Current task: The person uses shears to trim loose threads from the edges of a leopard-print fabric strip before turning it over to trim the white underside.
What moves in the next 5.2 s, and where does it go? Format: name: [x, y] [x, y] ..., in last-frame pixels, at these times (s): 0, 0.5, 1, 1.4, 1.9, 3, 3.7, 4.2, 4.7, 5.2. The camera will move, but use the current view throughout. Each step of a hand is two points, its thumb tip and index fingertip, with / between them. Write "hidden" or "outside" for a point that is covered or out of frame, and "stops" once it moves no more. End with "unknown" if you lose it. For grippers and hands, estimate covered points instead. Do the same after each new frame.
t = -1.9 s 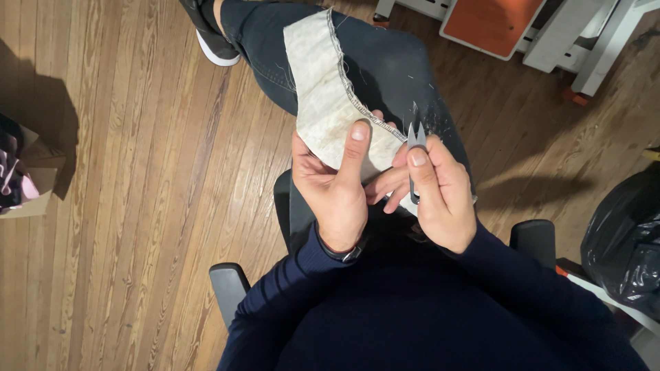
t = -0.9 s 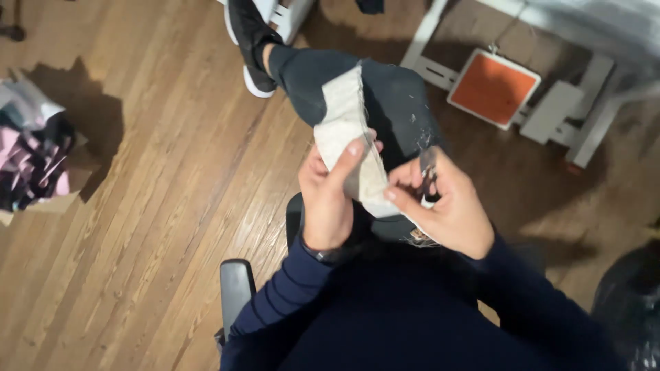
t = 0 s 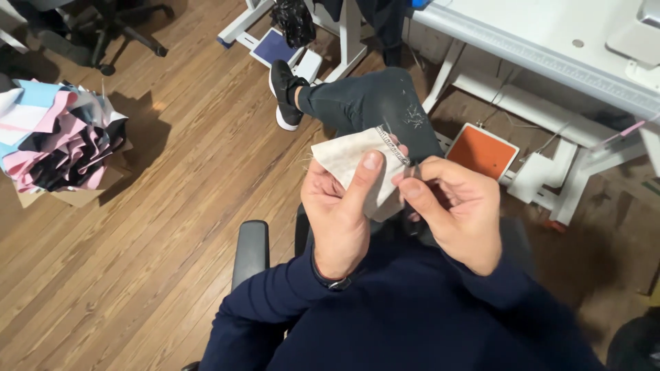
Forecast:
white and leopard-print fabric strip: [361, 165] [355, 176] [355, 179] [368, 166] [378, 175] [410, 191] [389, 207] stops
small metal thread snips: [412, 196] [402, 216] [413, 201] [439, 182] [486, 175] [510, 175] [482, 211] [481, 209] [471, 210] [470, 216]
left hand: [375, 159]/[373, 142] [369, 177]/[357, 158] [368, 179]/[357, 158] [377, 172]/[368, 148] [388, 174]/[379, 148] [417, 209]/[407, 168] [399, 185]/[406, 172] [387, 178]/[393, 170] [395, 180]/[396, 166] [390, 176]/[394, 165]
right hand: [407, 185]/[402, 183] [395, 196]/[396, 197] [426, 177]/[418, 183] [399, 186]/[408, 174] [429, 170]/[429, 157] [462, 167]/[460, 169] [417, 178]/[430, 166] [428, 168]/[442, 169] [427, 164]/[439, 166] [421, 166]/[429, 167]

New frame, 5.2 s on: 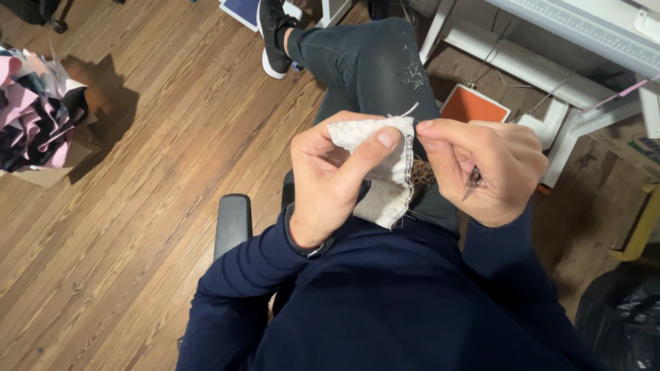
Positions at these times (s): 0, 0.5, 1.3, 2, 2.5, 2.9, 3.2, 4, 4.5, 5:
white and leopard-print fabric strip: [388, 170] [367, 160] [311, 67] [277, 40] [290, 55] [322, 84] [349, 130] [353, 148] [346, 155] [350, 157]
small metal thread snips: [473, 179] [495, 164] [571, 126] [464, 115] [398, 108] [455, 141] [478, 142] [365, 121] [359, 138] [362, 133]
left hand: [388, 138]/[391, 127] [353, 115]/[361, 108] [164, 40]/[184, 29] outside unknown
right hand: [420, 128]/[431, 128] [453, 113]/[459, 113] [539, 82]/[547, 83] [373, 153]/[388, 61] [355, 119]/[362, 121] [413, 156]/[414, 151] [451, 157]/[452, 157] [350, 129]/[347, 115] [336, 137]/[338, 131] [346, 132]/[348, 127]

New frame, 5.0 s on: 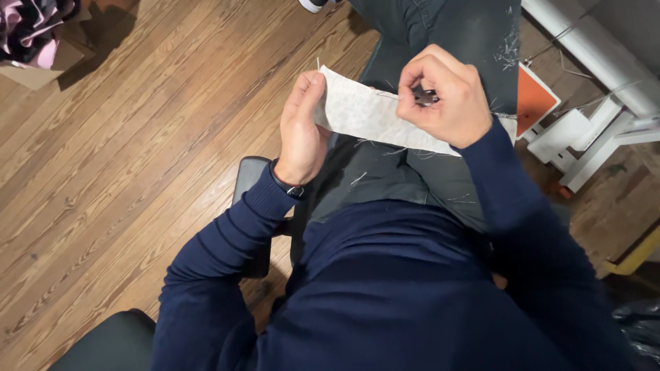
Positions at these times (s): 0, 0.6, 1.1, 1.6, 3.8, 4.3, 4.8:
white and leopard-print fabric strip: [400, 124] [407, 117] [393, 110] [390, 110] [377, 107] [402, 118] [401, 114]
small metal thread snips: [424, 97] [597, 79] hidden hidden hidden [448, 105] [494, 99]
left hand: [314, 79]/[328, 83] [294, 76]/[305, 78] [269, 69]/[282, 72] [262, 68]/[273, 72] [247, 73]/[241, 67] [391, 113]/[382, 91] [387, 102]/[388, 106]
right hand: [402, 92]/[410, 86] [576, 73]/[582, 74] unknown

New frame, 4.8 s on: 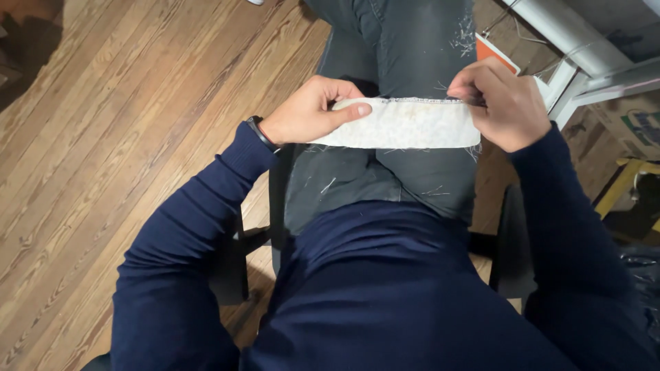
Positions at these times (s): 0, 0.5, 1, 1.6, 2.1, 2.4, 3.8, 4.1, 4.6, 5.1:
white and leopard-print fabric strip: [382, 124] [380, 122] [381, 120] [384, 123] [400, 137] [391, 135] [389, 124] [396, 128] [390, 132] [388, 127]
small metal thread snips: [475, 100] [476, 83] [576, 75] [515, 94] [460, 111] [449, 113] hidden [545, 106] [440, 115] hidden
left hand: [366, 113]/[367, 116] [361, 104]/[367, 103] [347, 102]/[354, 102] [345, 107]/[347, 108] [394, 122]/[393, 117] [387, 117]/[386, 113] [356, 109]/[356, 110] [396, 130]/[392, 122] [391, 122]/[388, 122] [369, 116]/[366, 117]
right hand: [456, 92]/[460, 90] [445, 87]/[438, 80] [530, 72]/[530, 77] [617, 101]/[621, 99] [432, 119]/[434, 91] [422, 110]/[424, 102] [616, 95]/[613, 93] [512, 93]/[520, 71] [417, 108]/[416, 103] [461, 81]/[461, 85]

